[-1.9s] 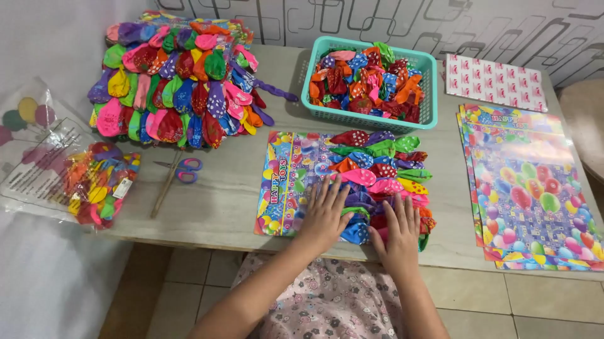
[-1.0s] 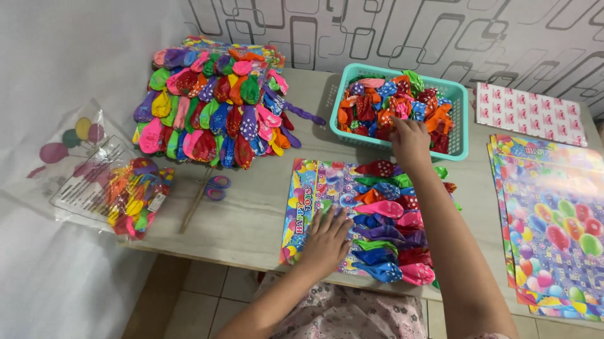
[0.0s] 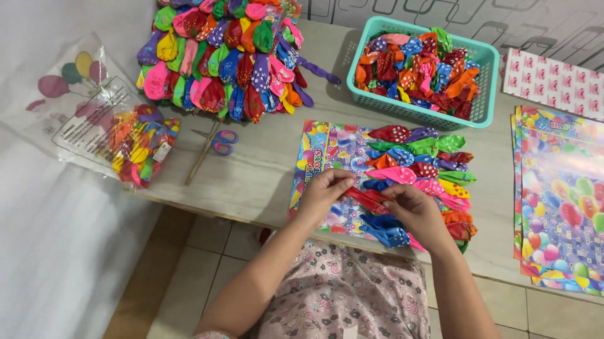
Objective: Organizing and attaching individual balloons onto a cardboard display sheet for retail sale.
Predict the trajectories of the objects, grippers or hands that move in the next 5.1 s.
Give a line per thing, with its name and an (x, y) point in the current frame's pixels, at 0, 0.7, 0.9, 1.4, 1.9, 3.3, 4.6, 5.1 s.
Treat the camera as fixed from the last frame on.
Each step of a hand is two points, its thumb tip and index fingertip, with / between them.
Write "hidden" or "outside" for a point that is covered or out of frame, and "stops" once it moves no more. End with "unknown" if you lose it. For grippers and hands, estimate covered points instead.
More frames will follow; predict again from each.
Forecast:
red balloon: (366, 199) (375, 205) (373, 209) (370, 216) (368, 227) hidden (343, 242) (341, 242)
left hand: (352, 180)/(353, 174) (365, 207)/(370, 203) (369, 205)/(375, 201) (351, 224)/(354, 210) (332, 240)/(334, 240) (316, 217)/(318, 213) (323, 215)/(321, 207) (324, 216)/(321, 206)
right hand: (385, 206)/(383, 194) (381, 208)/(380, 190) (365, 214)/(367, 193) (366, 217)/(365, 213) (367, 223)/(358, 218) (358, 231)/(358, 225) (332, 220)/(331, 218) (332, 220)/(330, 220)

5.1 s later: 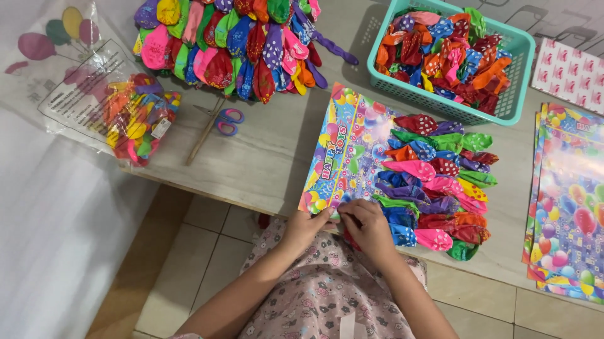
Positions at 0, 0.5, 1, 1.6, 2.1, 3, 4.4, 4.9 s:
red balloon: (349, 237) (346, 238) (350, 239) (354, 223) (361, 226) (380, 242) stops
blue polka-dot balloon: hidden hidden hidden hidden hidden (395, 179) (397, 168) (371, 174)
left hand: (333, 209)/(330, 197) (334, 208)/(330, 199) (332, 208)/(329, 198) (330, 206)/(327, 196) (331, 207)/(327, 199) (339, 219)/(346, 204) (386, 153)/(387, 138) (367, 184)/(374, 164)
right hand: (340, 213)/(339, 213) (341, 216)/(339, 214) (349, 218)/(344, 213) (362, 220)/(360, 213) (373, 219)/(369, 212) (406, 187)/(403, 181) (413, 163)/(411, 156) (368, 189)/(378, 161)

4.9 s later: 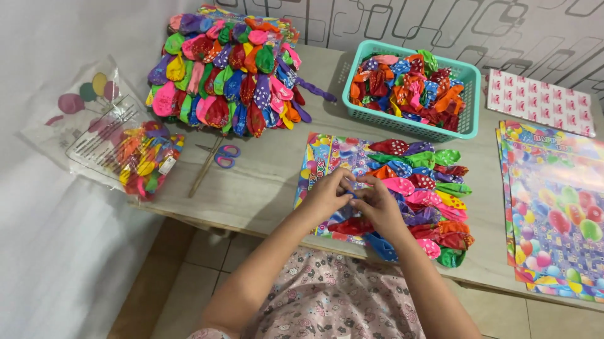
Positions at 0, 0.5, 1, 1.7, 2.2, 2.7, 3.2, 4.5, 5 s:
blue polka-dot balloon: (354, 191) (338, 216) (343, 220) (346, 223) (344, 225) (342, 224) stops
left hand: (351, 199)/(354, 181) (311, 216)/(310, 199) (311, 209)/(309, 201) (312, 214)/(311, 203) (313, 214)/(314, 201) (313, 214)/(312, 200) (312, 216)/(313, 205) stops
right hand: (352, 204)/(358, 178) (342, 216)/(337, 215) (339, 220)/(339, 217) (334, 220)/(333, 219) (333, 223)/(333, 219) (334, 219)/(335, 217) (335, 220)/(334, 215) (332, 220)/(330, 217) (331, 224)/(331, 222)

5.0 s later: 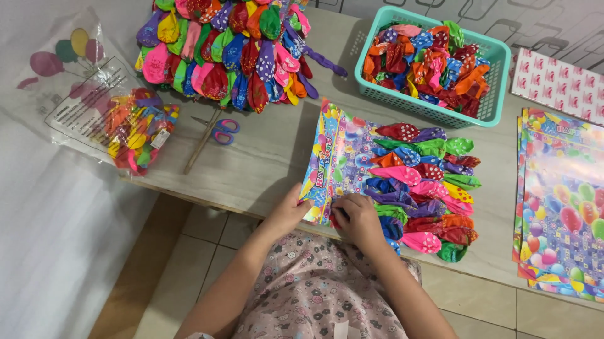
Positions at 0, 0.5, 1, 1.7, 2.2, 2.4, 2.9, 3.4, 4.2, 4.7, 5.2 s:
blue polka-dot balloon: (342, 212) (348, 209) (354, 205) (350, 209) (348, 212) (348, 217) (346, 218) (352, 213) (361, 212) stops
left hand: (316, 201)/(316, 191) (314, 201)/(316, 191) (304, 201)/(294, 180) (309, 205)/(308, 201) (312, 199)/(311, 198) (315, 194)/(316, 198) (314, 197)/(314, 203) (302, 200)/(303, 195) (357, 234)/(364, 204) (367, 228)/(377, 205) (368, 230)/(381, 206)
right hand: (334, 210)/(334, 207) (335, 216)/(331, 211) (376, 207)/(374, 199) (337, 209)/(338, 209) (335, 210)/(340, 207) (337, 213)/(337, 213) (334, 212)/(336, 213) (371, 217)/(367, 209) (376, 253)/(380, 240) (376, 234)/(382, 210) (401, 228)/(403, 224)

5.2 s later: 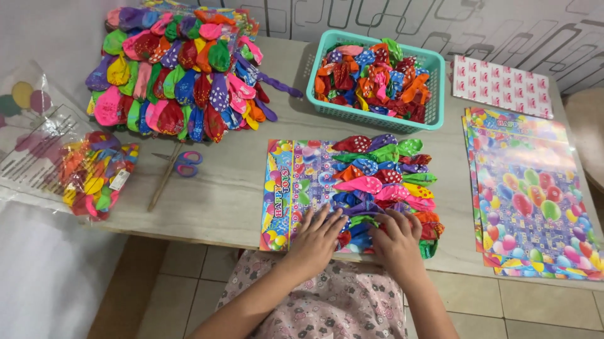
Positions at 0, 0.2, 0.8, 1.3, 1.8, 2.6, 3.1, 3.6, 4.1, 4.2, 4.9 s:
yellow polka-dot balloon: (361, 103) (361, 103) (361, 103) (368, 100) (373, 101) (334, 159) (339, 162) (346, 183) (316, 204) (314, 206) (313, 211)
left hand: (339, 241)/(347, 216) (347, 246)/(353, 213) (340, 158)/(347, 147) (361, 104)/(369, 87) (367, 103)/(372, 99) (314, 151)/(310, 148) (317, 151)/(315, 143) (314, 167)/(311, 158) (285, 209)/(274, 187) (283, 204)/(269, 183) (287, 212)/(281, 197)
right hand: (370, 235)/(371, 231) (371, 239)/(364, 228) (378, 122)/(379, 120) (367, 104)/(369, 101) (394, 94)/(391, 89) (364, 157)/(363, 155) (376, 162)/(376, 163) (381, 161)/(373, 166) (316, 208)/(314, 199) (314, 209)/(312, 203) (311, 213)/(310, 210)

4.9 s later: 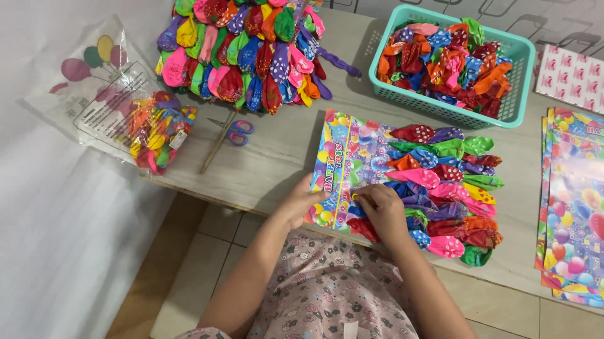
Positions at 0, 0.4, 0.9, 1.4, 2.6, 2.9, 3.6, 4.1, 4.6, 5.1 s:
yellow polka-dot balloon: (357, 197) hidden hidden hidden (361, 206) (357, 205) (366, 203) (373, 195) stops
left hand: (328, 193)/(324, 178) (330, 193)/(328, 177) (328, 192)/(327, 176) (327, 191)/(326, 177) (338, 188)/(344, 188) (337, 184)/(346, 192) (317, 187)/(307, 158) (358, 178)/(362, 165) (400, 88)/(403, 83) (426, 93)/(438, 65)
right hand: (354, 198)/(354, 195) (350, 203)/(351, 201) (348, 204)/(349, 203) (349, 205)/(349, 204) (350, 206)/(349, 202) (349, 205)/(350, 202) (369, 208)/(378, 198) (402, 181)/(403, 179) (422, 91)/(425, 91) (432, 83)/(434, 73)

